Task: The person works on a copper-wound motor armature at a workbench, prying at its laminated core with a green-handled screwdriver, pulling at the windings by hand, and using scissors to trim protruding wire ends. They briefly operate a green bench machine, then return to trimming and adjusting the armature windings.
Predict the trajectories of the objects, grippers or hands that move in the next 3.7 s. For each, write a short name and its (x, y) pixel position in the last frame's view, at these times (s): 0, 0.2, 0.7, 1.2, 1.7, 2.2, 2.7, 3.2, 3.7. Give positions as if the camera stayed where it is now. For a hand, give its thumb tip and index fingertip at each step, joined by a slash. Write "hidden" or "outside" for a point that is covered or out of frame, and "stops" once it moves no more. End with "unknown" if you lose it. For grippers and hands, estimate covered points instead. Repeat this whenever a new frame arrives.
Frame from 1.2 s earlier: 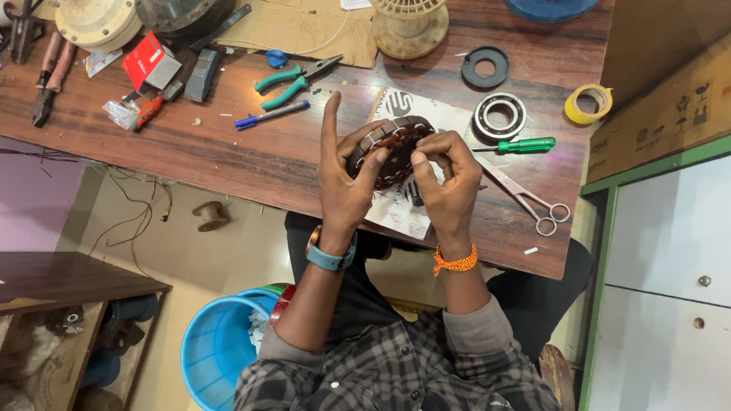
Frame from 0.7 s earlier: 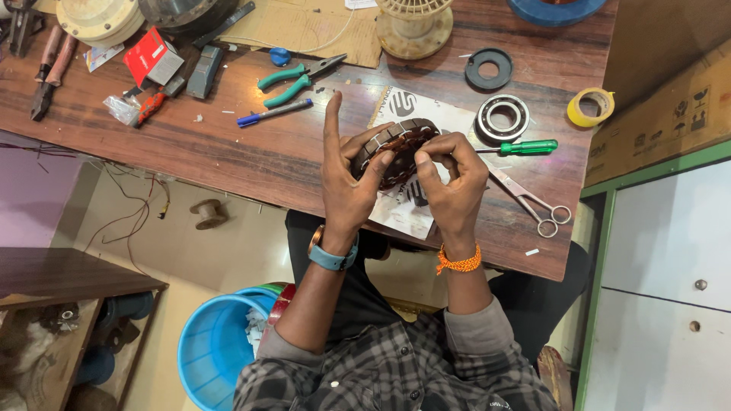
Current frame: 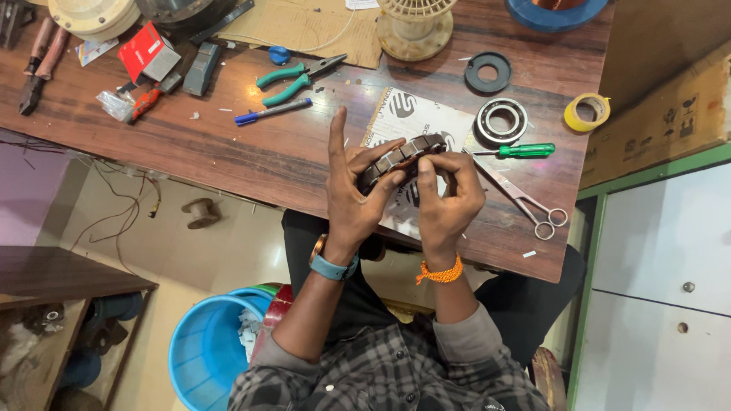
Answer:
copper-wound motor armature: (401, 162) (407, 174) (421, 169) (420, 170) (416, 180) (422, 183) (418, 182) (404, 184) (406, 165)
left hand: (404, 173)/(335, 108) (412, 187)/(344, 118) (414, 157)/(417, 148) (409, 139)/(403, 140) (392, 164)/(394, 151) (410, 183)/(401, 161) (384, 157)/(393, 157) (421, 223)/(371, 188) (399, 184)/(374, 162)
right hand: (423, 162)/(429, 161) (423, 172)/(433, 172) (432, 175)/(441, 173) (433, 172)/(439, 166) (442, 189)/(444, 174) (437, 207)/(475, 187) (427, 207)/(471, 182) (424, 212)/(470, 184) (492, 199)/(520, 183)

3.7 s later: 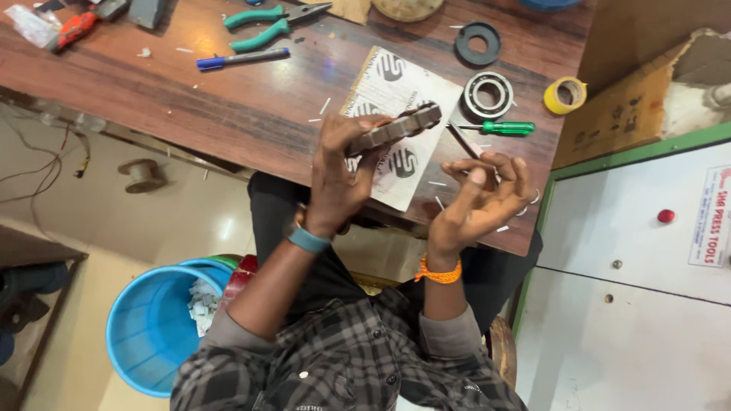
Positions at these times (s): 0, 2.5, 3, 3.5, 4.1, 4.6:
silver metal scissors: (485, 164) (485, 164) (485, 164) (485, 164) (495, 172) (501, 241)
left hand: (384, 149)/(365, 121) (369, 53)/(363, 50) (396, 165)/(392, 152) (403, 165)/(397, 155) (357, 150)/(352, 141) (380, 169)/(377, 159)
right hand: (475, 171)/(505, 157) (437, 167)/(437, 160) (409, 162)/(417, 157) (416, 150)/(423, 154) (487, 191)/(506, 161) (516, 261)/(527, 252)

